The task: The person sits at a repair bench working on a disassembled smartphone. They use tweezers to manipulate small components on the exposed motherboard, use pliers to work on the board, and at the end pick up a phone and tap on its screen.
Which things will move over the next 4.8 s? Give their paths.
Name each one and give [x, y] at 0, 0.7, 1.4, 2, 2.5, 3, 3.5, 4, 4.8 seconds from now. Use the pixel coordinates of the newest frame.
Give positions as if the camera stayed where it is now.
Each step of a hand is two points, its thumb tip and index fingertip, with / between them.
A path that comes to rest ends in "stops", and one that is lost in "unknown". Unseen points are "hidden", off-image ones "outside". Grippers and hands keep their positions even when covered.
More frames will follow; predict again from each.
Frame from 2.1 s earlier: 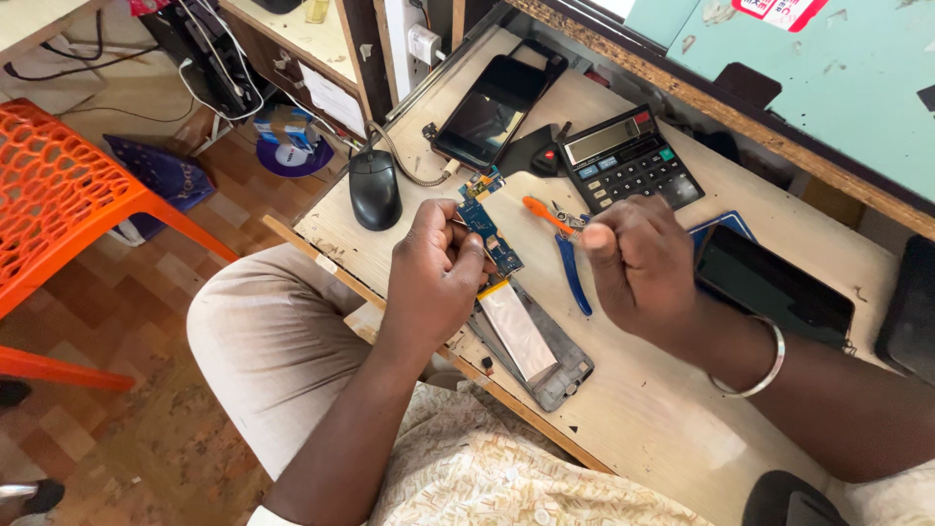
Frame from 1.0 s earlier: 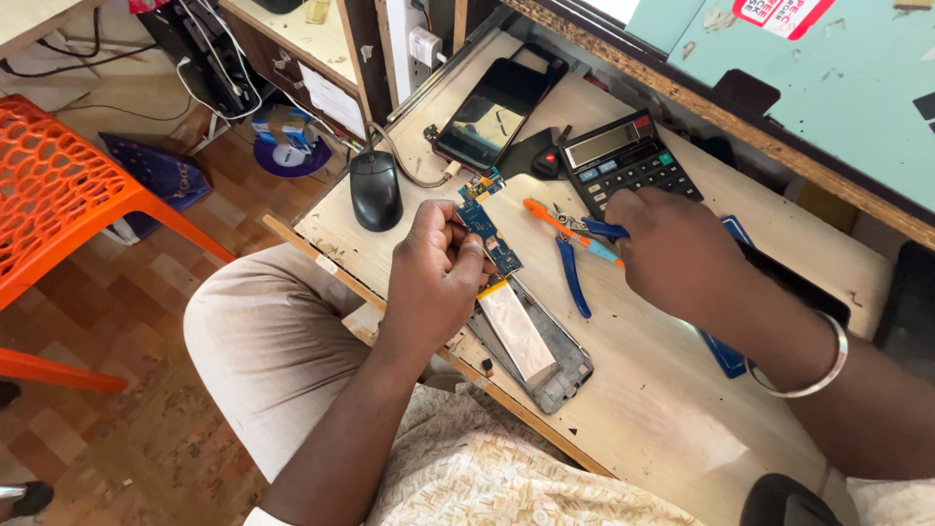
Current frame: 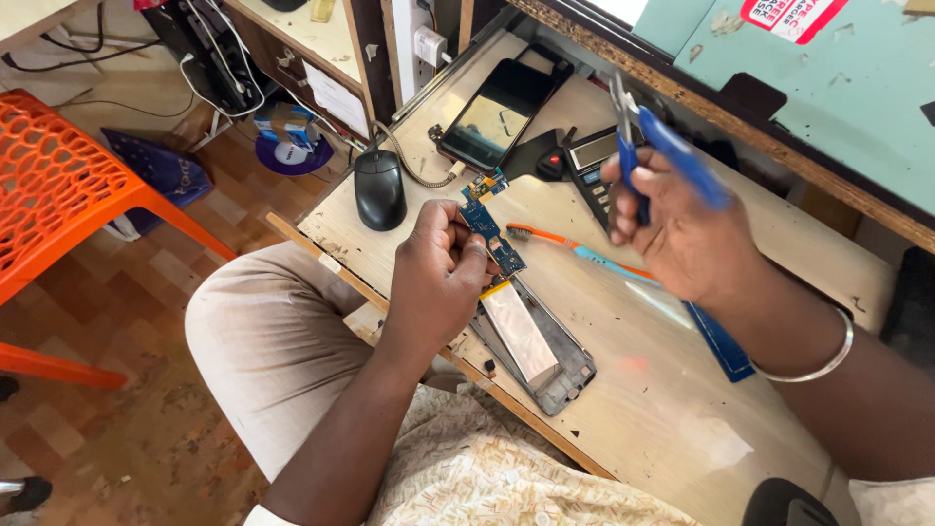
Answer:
blue phone motherboard with attached battery: [495, 244] [491, 243] [486, 242] [482, 240] [483, 238] [480, 235] [475, 231] [488, 233] [494, 235]
blue-handled cutting pliers: [643, 139] [665, 417] [609, 370] [549, 171] [561, 210] [546, 287] [527, 282] [538, 271] [541, 271]
right hand: [658, 160]/[621, 175] [560, 294]/[574, 286] [651, 364]/[666, 338] [596, 224]/[567, 211] [611, 250]/[586, 260] [611, 290]/[514, 265] [535, 334]/[544, 282] [547, 321]/[553, 248] [550, 320]/[553, 248]

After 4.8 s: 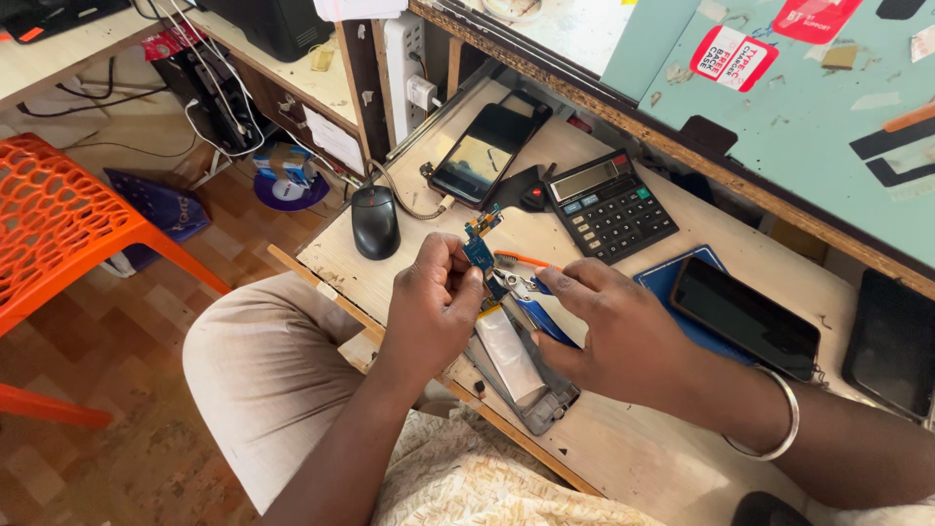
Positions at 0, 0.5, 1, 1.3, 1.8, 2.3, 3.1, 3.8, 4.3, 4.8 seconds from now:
right hand: [539, 344]/[539, 274] [542, 344]/[540, 274] [545, 348]/[544, 282] [534, 343]/[538, 281] [535, 337]/[533, 281] [524, 341]/[527, 278] [526, 337]/[520, 280] [520, 314]/[537, 297] [519, 331]/[528, 289] [532, 335]/[533, 279]

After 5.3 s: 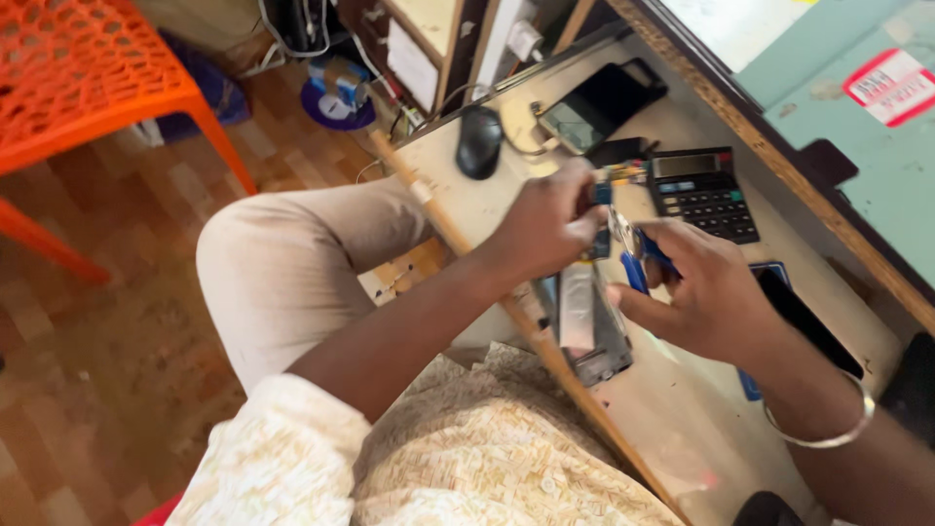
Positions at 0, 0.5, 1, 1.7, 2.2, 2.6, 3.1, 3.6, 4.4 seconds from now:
blue phone motherboard with attached battery: [600, 231] [682, 177] [656, 178] [634, 180] [633, 182] [631, 182] [625, 186] [573, 219] [527, 241]
blue-handled cutting pliers: [636, 254] [663, 374] [640, 369] [619, 363] [619, 361] [615, 363] [608, 359] [584, 368] [608, 253]
sliding wooden desk tray: [657, 329] [718, 284] [720, 270] [714, 274] [713, 275] [711, 275] [705, 275] [665, 291] [633, 317]
left hand: [603, 209]/[591, 187] [684, 165]/[675, 149] [659, 169]/[650, 160] [635, 174]/[632, 167] [636, 174]/[630, 166] [632, 171]/[625, 167] [625, 172]/[619, 168] [571, 204]/[568, 203] [523, 228]/[520, 227]
right hand: [613, 302]/[628, 239] [664, 414]/[642, 336] [645, 413]/[624, 335] [626, 409]/[610, 342] [623, 410]/[608, 343] [622, 409]/[607, 340] [617, 406]/[604, 343] [598, 403]/[575, 366] [589, 267]/[615, 234]

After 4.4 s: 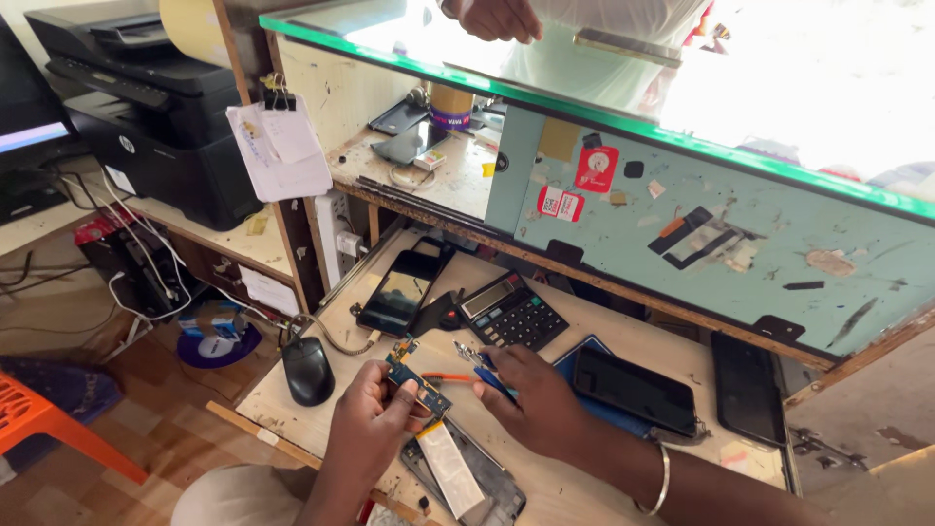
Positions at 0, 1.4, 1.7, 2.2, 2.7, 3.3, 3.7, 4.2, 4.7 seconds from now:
blue-handled cutting pliers: [486, 370] [478, 405] stops
right hand: [477, 389]/[484, 352] [479, 432]/[476, 383] [479, 432]/[477, 381] [482, 427]/[478, 386] [476, 435]/[474, 389] [478, 434]/[479, 384] [476, 436]/[476, 387] [490, 428]/[488, 381] [482, 435]/[481, 381]

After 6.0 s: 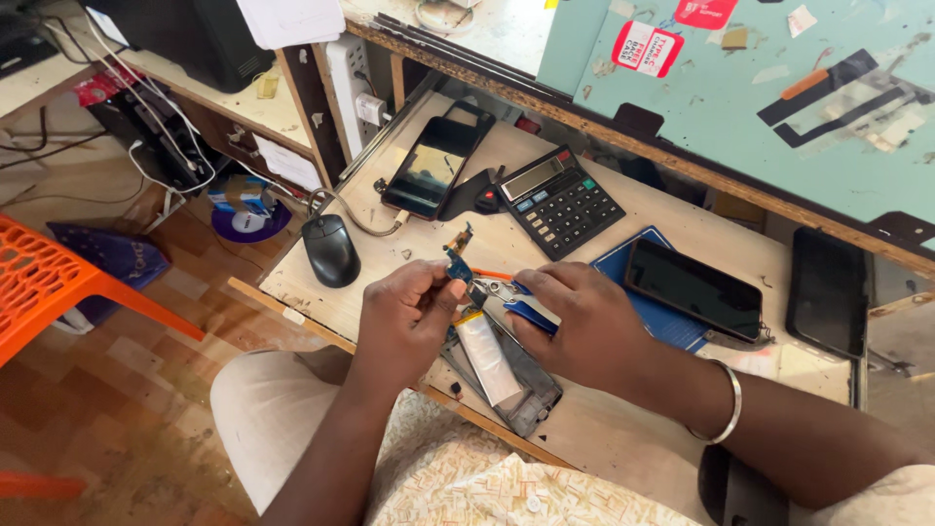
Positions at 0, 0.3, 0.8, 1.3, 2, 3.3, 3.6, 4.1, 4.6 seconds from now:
blue phone motherboard with attached battery: [466, 281] [464, 283] [465, 284] [468, 287] [467, 287] [468, 293] [471, 295] [450, 265] [464, 276]
blue-handled cutting pliers: [517, 300] [513, 303] [517, 303] [520, 307] [520, 308] [522, 303] [526, 303] [554, 317] [524, 291]
left hand: [460, 284]/[460, 279] [456, 286]/[455, 284] [460, 289]/[459, 282] [465, 293]/[465, 282] [464, 293]/[463, 285] [452, 281]/[465, 289] [454, 279]/[467, 288] [429, 253]/[445, 262] [453, 269]/[464, 279]
right hand: [512, 322]/[517, 276] [512, 328]/[517, 277] [514, 328]/[517, 280] [518, 328]/[519, 281] [519, 329]/[518, 286] [532, 317]/[525, 286] [534, 315]/[524, 282] [546, 309]/[545, 285] [533, 309]/[513, 241]

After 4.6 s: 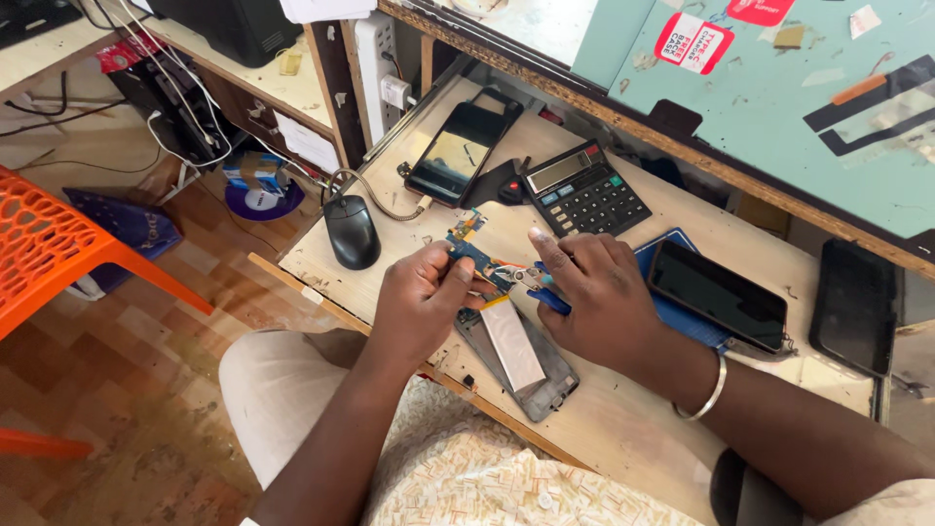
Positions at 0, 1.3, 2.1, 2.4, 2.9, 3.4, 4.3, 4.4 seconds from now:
blue phone motherboard with attached battery: [481, 267] [492, 277] [496, 267] [498, 265] [498, 265] [505, 270] [504, 280] [504, 281]
blue-handled cutting pliers: [541, 286] [539, 308] [546, 273] [542, 274] [545, 271] [547, 271] [551, 290] [551, 291]
left hand: [470, 260]/[480, 270] [486, 279]/[484, 275] [485, 262]/[493, 265] [488, 265]/[494, 267] [487, 264]/[495, 266] [495, 271]/[500, 268] [498, 279]/[506, 271] [496, 278]/[507, 271]
right hand: [548, 305]/[533, 236] [540, 346]/[531, 321] [556, 273]/[526, 239] [554, 273]/[522, 244] [548, 266]/[522, 241] [551, 271]/[525, 250] [556, 303]/[525, 271] [557, 304]/[527, 272]

